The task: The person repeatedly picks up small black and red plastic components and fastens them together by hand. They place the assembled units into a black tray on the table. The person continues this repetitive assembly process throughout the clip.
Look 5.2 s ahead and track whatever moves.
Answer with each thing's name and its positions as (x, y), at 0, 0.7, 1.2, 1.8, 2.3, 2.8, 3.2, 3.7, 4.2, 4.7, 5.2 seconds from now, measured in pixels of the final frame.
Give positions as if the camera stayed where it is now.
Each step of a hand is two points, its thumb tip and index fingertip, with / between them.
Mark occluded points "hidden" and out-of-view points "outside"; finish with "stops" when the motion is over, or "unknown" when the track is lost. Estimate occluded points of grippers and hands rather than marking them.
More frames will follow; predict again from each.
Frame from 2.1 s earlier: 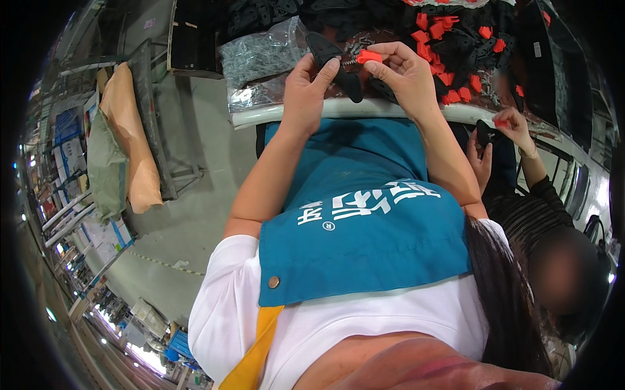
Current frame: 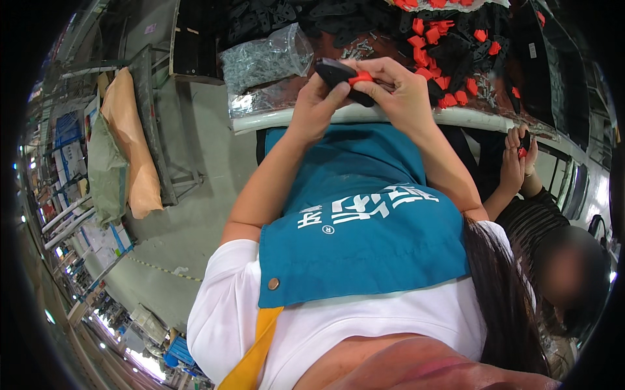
black plastic plate: (342, 79) (387, 97) stops
red plastic clip: (360, 78) (395, 93) stops
black plastic plate: hidden hidden hidden hidden (361, 28) (321, 77) (310, 82) (312, 77) (331, 76) (340, 76) (347, 70)
small metal spring: hidden hidden hidden hidden hidden hidden hidden (341, 63) (341, 75) (349, 77) (354, 77)
left hand: (347, 85)/(349, 62) (330, 96)/(334, 87) (332, 85)/(337, 77) (321, 83)/(327, 75) (325, 77)/(330, 71) (316, 72)/(326, 67) (306, 80)/(315, 75) (306, 77)/(315, 70) (329, 83)/(328, 73) (338, 83)/(339, 71) (334, 74)/(342, 65)
right hand: (360, 80)/(360, 63) (382, 120)/(399, 96) (377, 67)/(376, 53) (357, 54)/(349, 45) (340, 46)/(361, 39) (347, 70)/(351, 66) (355, 66)/(355, 59) (347, 64)/(352, 59) (349, 77)/(349, 72) (355, 75)/(357, 75) (358, 75)/(360, 73)

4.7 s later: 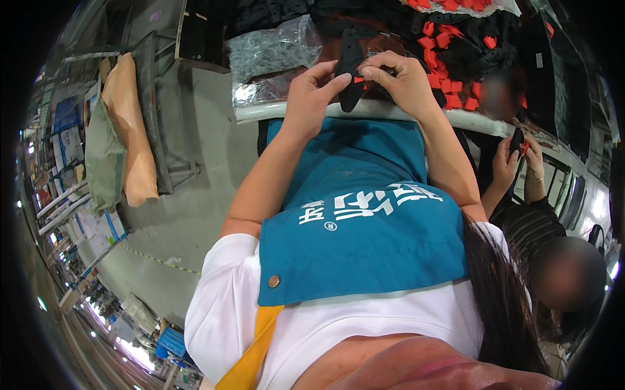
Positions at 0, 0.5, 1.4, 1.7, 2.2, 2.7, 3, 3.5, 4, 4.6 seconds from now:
red plastic clip: hidden hidden (426, 37) (409, 45) (380, 55) (379, 67) (376, 67) (372, 65) (372, 76) (374, 69)
left hand: (347, 77)/(348, 66) (344, 67)/(352, 59) (340, 73)/(345, 68) (343, 72)/(347, 65) (341, 72)/(345, 65) (338, 70)/(343, 63) (337, 70)/(341, 63) (339, 72)/(341, 63) (347, 80)/(346, 71) (357, 80)/(356, 68)
right hand: (364, 70)/(366, 71) (368, 70)/(369, 69) (422, 32)/(431, 23) (414, 51)/(405, 30) (382, 65)/(375, 52) (376, 69)/(371, 60) (378, 74)/(371, 68) (374, 71)/(371, 62) (376, 80)/(370, 73) (374, 70)/(372, 62)

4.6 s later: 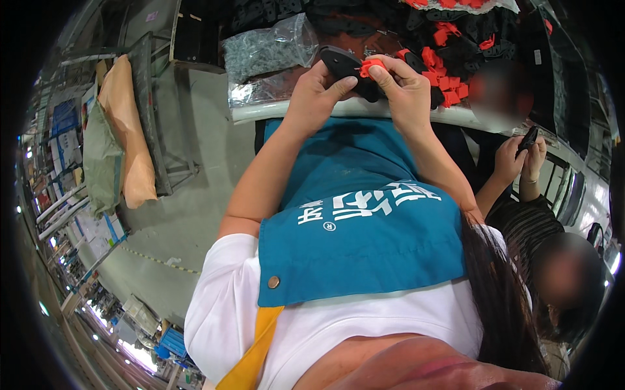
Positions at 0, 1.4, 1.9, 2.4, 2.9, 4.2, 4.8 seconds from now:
black plastic plate: (349, 73) (423, 77) hidden hidden hidden (413, 78) (413, 78)
red plastic clip: (371, 67) (436, 76) hidden hidden hidden (427, 76) (427, 76)
black plastic plate: hidden hidden hidden (344, 47) (298, 67) (322, 70) (317, 72)
left hand: (354, 79)/(353, 67) (349, 78)/(350, 69) (297, 70)/(298, 58) (304, 73)/(314, 67) (287, 65)/(290, 63) (318, 68)/(317, 62) (316, 72)/(312, 67)
right hand: (372, 69)/(369, 60) (422, 86)/(444, 72) (356, 50)/(355, 40) (351, 45)/(335, 33) (370, 55)/(361, 44) (343, 65)/(337, 56) (331, 67)/(331, 64)

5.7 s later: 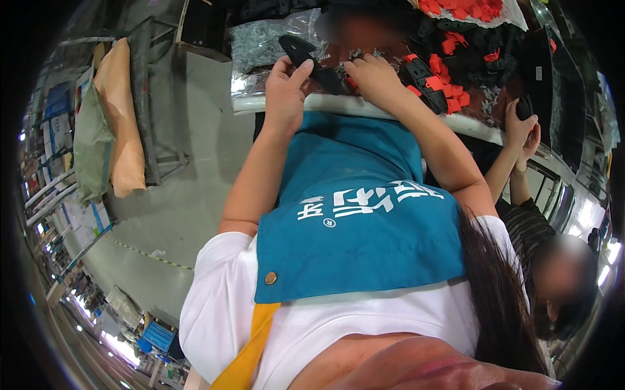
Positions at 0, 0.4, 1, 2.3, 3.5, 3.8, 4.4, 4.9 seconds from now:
black plastic plate: (311, 64) (321, 61) (328, 59) (346, 58) (420, 70) (420, 70) hidden hidden
red plastic clip: (353, 83) (352, 55) (356, 52) (354, 56) (412, 59) (412, 59) hidden hidden
black plastic plate: hidden hidden hidden hidden hidden (458, 68) (299, 83) (320, 75)
small metal spring: (322, 59) (335, 56) (341, 57) hidden hidden hidden hidden hidden
left hand: (309, 61)/(305, 58) (320, 58)/(315, 54) (333, 60)/(327, 55) (339, 60)/(348, 56) (328, 66)/(332, 57) (338, 72)/(345, 65) (299, 71)/(309, 67) (333, 76)/(326, 66)
right hand: (358, 82)/(352, 70) (359, 52)/(351, 46) (364, 54)/(359, 44) (353, 76)/(367, 50) (457, 70)/(457, 52) (456, 71)/(461, 57) (376, 60)/(366, 54) (364, 68)/(359, 64)

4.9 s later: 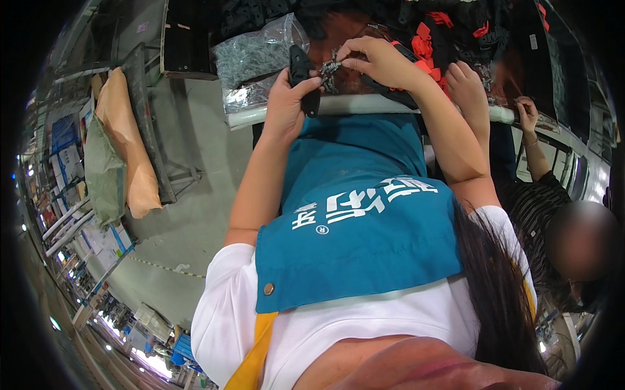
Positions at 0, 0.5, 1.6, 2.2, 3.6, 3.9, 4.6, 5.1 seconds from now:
black plastic plate: (304, 80) (317, 65) (322, 69) (323, 62) (335, 62) (337, 57) (314, 66) (323, 70)
small metal spring: (334, 65) (345, 60) (338, 58) (341, 53) (344, 55) (345, 56) (322, 57) (331, 61)
left hand: (316, 79)/(309, 70) (339, 66)/(325, 55) (340, 65)/(332, 57) (345, 64)/(330, 55) (327, 53)/(334, 49) (337, 56)/(339, 50) (303, 60)/(305, 53) (315, 68)/(315, 58)
right hand: (348, 65)/(343, 62) (351, 48)/(353, 68) (345, 55)/(346, 60) (347, 49)/(353, 57) (353, 58)/(349, 57) (354, 58)/(348, 59) (426, 17)/(429, 14) (416, 32)/(425, 23)

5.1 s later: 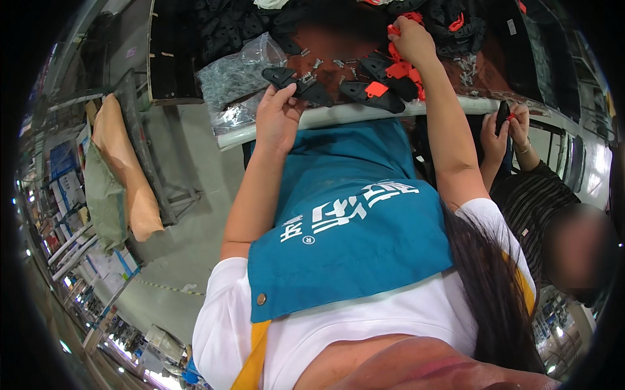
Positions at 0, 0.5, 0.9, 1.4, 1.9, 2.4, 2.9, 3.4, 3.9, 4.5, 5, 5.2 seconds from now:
black plastic plate: (298, 87) (313, 69) (311, 72) (313, 71) (318, 77) (323, 83) (324, 86) (387, 73) (383, 70) hidden hidden hidden
red plastic clip: (394, 30) (349, 54) (342, 59) (339, 62) (338, 65) (334, 75) (332, 80) (393, 68) (395, 70) hidden hidden hidden
black plastic plate: hidden hidden hidden hidden hidden hidden hidden hidden hidden (363, 75) (265, 93) (265, 100)
small metal spring: (306, 77) (329, 64) (323, 66) (322, 65) hidden hidden hidden hidden hidden hidden hidden hidden
left hand: (291, 86)/(290, 75) (315, 71)/(316, 60) (314, 74)/(314, 63) (319, 78)/(318, 62) (319, 82)/(321, 64) (321, 83)/(324, 65) (307, 79)/(327, 72) (314, 87)/(317, 75) (320, 93)/(324, 81) (328, 80)/(334, 69) (260, 91)/(261, 85) (260, 94)/(263, 88)
right hand: (389, 35)/(396, 25) (353, 56)/(351, 49) (345, 62)/(345, 56) (341, 65)/(342, 62) (340, 73)/(346, 67) (334, 82)/(340, 74) (330, 99)/(338, 68) (385, 83)/(401, 57) (380, 31)/(401, 18) (354, 75)/(366, 57) (361, 48)/(362, 45) (335, 43)/(333, 37)

